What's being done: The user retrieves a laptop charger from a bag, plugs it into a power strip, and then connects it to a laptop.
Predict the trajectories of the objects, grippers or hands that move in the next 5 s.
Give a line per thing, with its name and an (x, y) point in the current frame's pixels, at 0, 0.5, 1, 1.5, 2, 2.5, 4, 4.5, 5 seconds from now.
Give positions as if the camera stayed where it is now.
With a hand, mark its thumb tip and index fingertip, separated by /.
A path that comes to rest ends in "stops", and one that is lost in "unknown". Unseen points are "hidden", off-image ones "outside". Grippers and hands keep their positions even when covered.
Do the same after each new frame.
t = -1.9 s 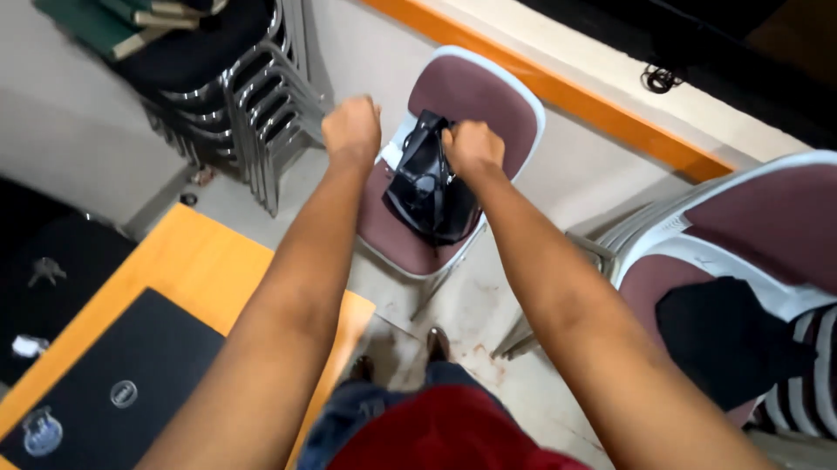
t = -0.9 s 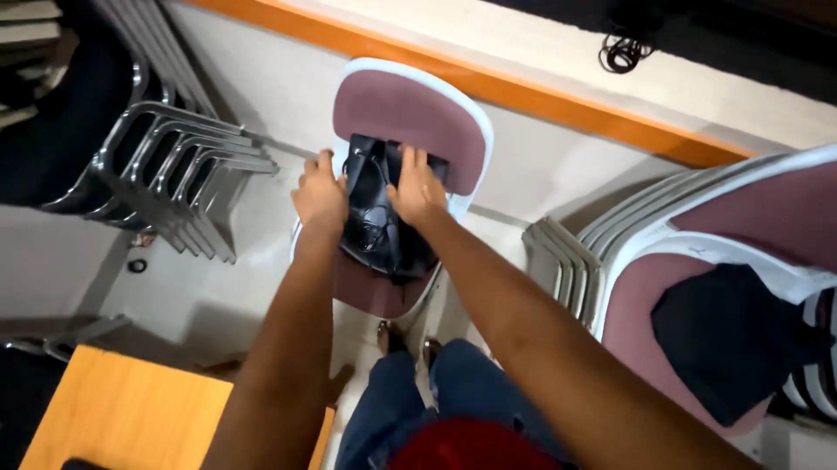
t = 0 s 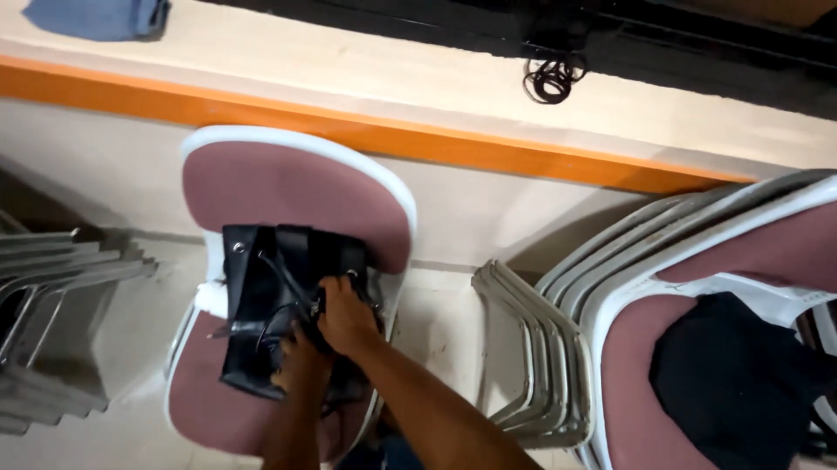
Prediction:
black leather handbag: (290, 311) (291, 316) (338, 352) stops
black laptop charger with cable: hidden (309, 389) (273, 383) (333, 375) (310, 330) (353, 357) outside outside hidden
left hand: (335, 344)/(292, 321) (313, 378)/(304, 374) (260, 381)/(288, 352) (270, 344)/(280, 330) (272, 288)/(300, 281) (268, 265)/(270, 254) outside unknown
right hand: (323, 321)/(327, 284) (351, 331)/(342, 304) (274, 308)/(294, 307) (284, 358)/(310, 332) (316, 246)/(318, 221) (293, 360)/(317, 325) outside outside unknown

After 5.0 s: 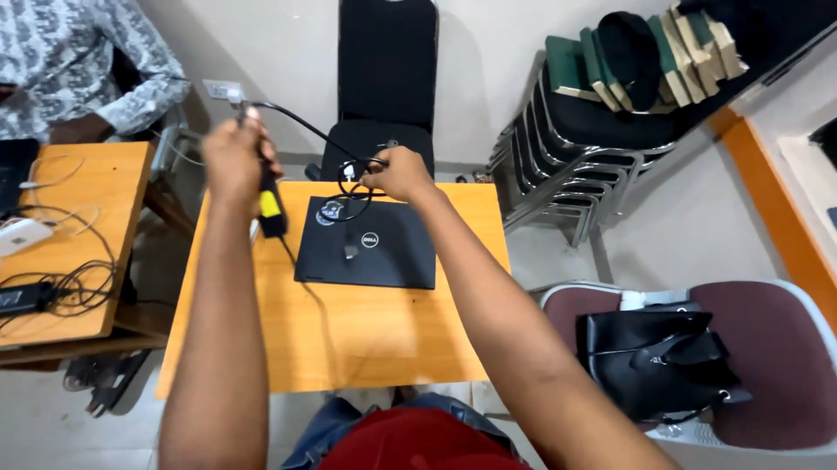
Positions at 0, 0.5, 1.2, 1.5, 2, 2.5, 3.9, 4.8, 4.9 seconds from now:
black laptop charger with cable: (269, 202) (256, 181) (298, 248) (303, 251) (290, 264) (294, 298) (292, 319) (287, 299) (280, 299)
left hand: (252, 111)/(263, 134) (259, 97)/(262, 111) (324, 162)/(315, 167) (272, 136)/(283, 162) (202, 185)/(217, 194) (302, 249)/(291, 261) (253, 122)/(274, 133) (257, 268)/(254, 255) (216, 264)/(215, 259)
right hand: (362, 182)/(376, 178) (353, 148)/(350, 158) (344, 166)/(344, 140) (342, 184)/(337, 193) (430, 174)/(423, 172) (373, 158)/(365, 160) (402, 222)/(396, 230) (254, 205)/(250, 197) (237, 213)/(235, 205)

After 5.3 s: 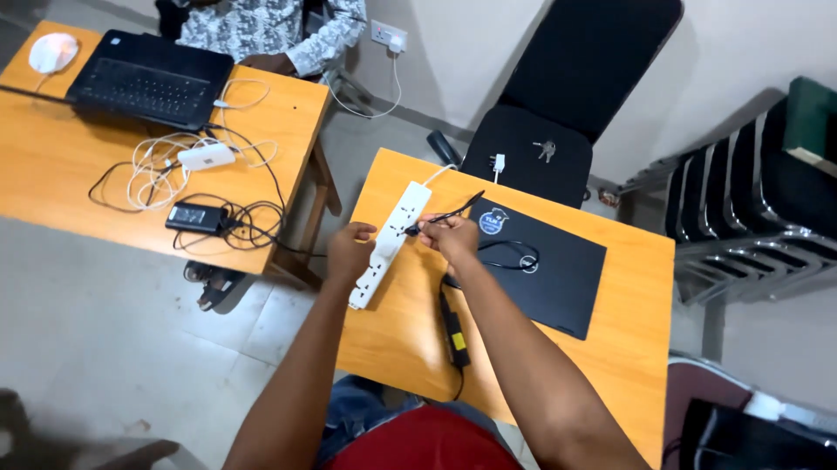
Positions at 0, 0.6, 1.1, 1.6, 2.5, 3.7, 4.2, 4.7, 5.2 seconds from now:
black laptop charger with cable: (455, 337) (437, 281) (457, 242) (457, 250) (459, 253) (470, 251) (480, 259) (462, 380) (497, 283)
white power strip: (390, 244) (383, 240) (386, 244) (384, 241) (388, 249) (390, 246) (399, 243) (419, 260) (419, 260)
left hand: (373, 242)/(373, 231) (392, 230)/(392, 218) (392, 220)/(399, 217) (386, 230)/(388, 223) (387, 254)/(374, 233) (387, 251)/(380, 238) (398, 253)/(395, 230) (448, 372)/(466, 351) (491, 297)/(492, 271)
right hand: (423, 225)/(422, 221) (396, 220)/(399, 220) (392, 210)/(399, 218) (389, 228)/(394, 224) (404, 229)/(407, 223) (396, 237)/(397, 226) (418, 217)/(424, 210) (501, 321)/(506, 321) (552, 332)/(544, 351)

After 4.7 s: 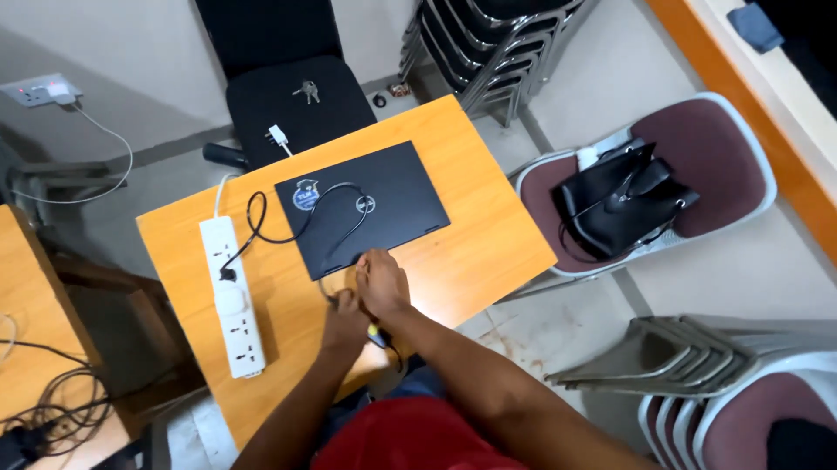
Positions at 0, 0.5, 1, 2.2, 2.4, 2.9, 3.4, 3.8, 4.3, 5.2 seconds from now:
black laptop charger with cable: (374, 334) (332, 240) (426, 275) (449, 305) (423, 304) (434, 319) (439, 308) (404, 308) (433, 308) (365, 306)
left hand: (365, 335)/(366, 307) (340, 253)/(324, 232) (409, 228)/(409, 229) (414, 206)/(415, 202) (331, 204)/(339, 215) (421, 217)/(361, 142) (418, 152)/(427, 161) (246, 229)/(263, 234) (391, 208)/(384, 144) (376, 221)/(379, 211)
right hand: (359, 267)/(365, 263) (403, 241)/(411, 259) (396, 211)/(410, 225) (408, 192)/(420, 205) (454, 213)/(476, 218) (421, 177)/(435, 185) (431, 206)/(441, 208) (464, 204)/(480, 211) (422, 187)/(430, 186) (483, 170)/(421, 165)

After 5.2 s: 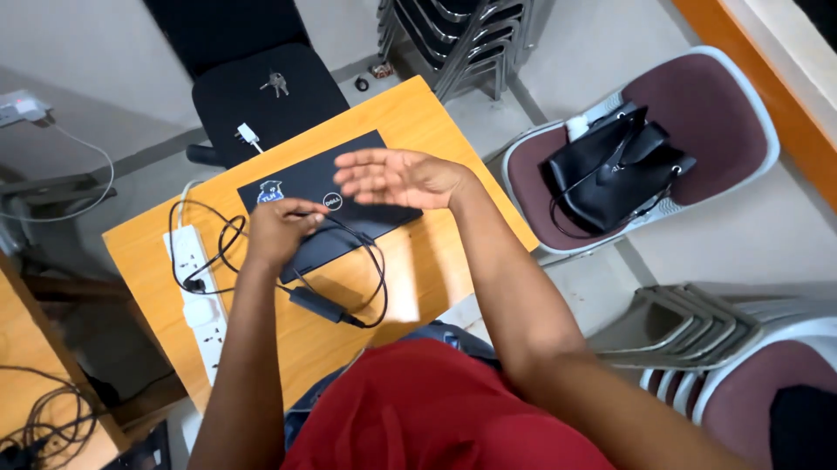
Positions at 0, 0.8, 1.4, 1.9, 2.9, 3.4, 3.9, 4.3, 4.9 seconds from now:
black laptop charger with cable: (318, 304) (320, 315) (335, 302) (333, 302) (341, 296) (339, 294) (338, 299) stops
left hand: (322, 219)/(325, 208) (284, 229)/(263, 214) (306, 253)/(277, 249) (313, 258)/(279, 258) (308, 259)/(279, 254) (309, 262)/(278, 249) (308, 265)/(281, 254) (307, 269)/(278, 253) (304, 272)/(277, 258)
right hand: (399, 161)/(341, 161) (434, 217)/(428, 218) (436, 204)/(433, 202) (434, 204)/(431, 205) (443, 198)/(441, 197) (443, 200)/(440, 201) (441, 203)/(439, 204) (442, 206)/(438, 208) (436, 211)/(442, 218)

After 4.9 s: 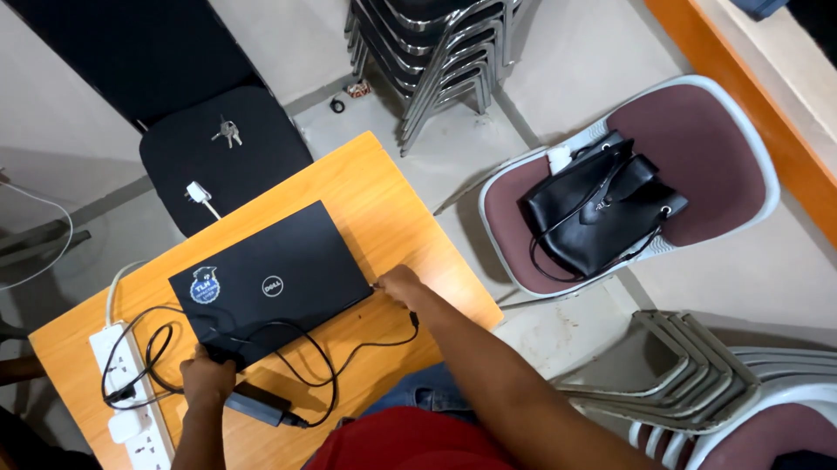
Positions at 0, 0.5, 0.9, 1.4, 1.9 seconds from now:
left hand: (232, 359)/(204, 343) (264, 333)/(247, 305) (242, 333)/(209, 317) (228, 352)/(207, 355) (227, 354)/(208, 353)

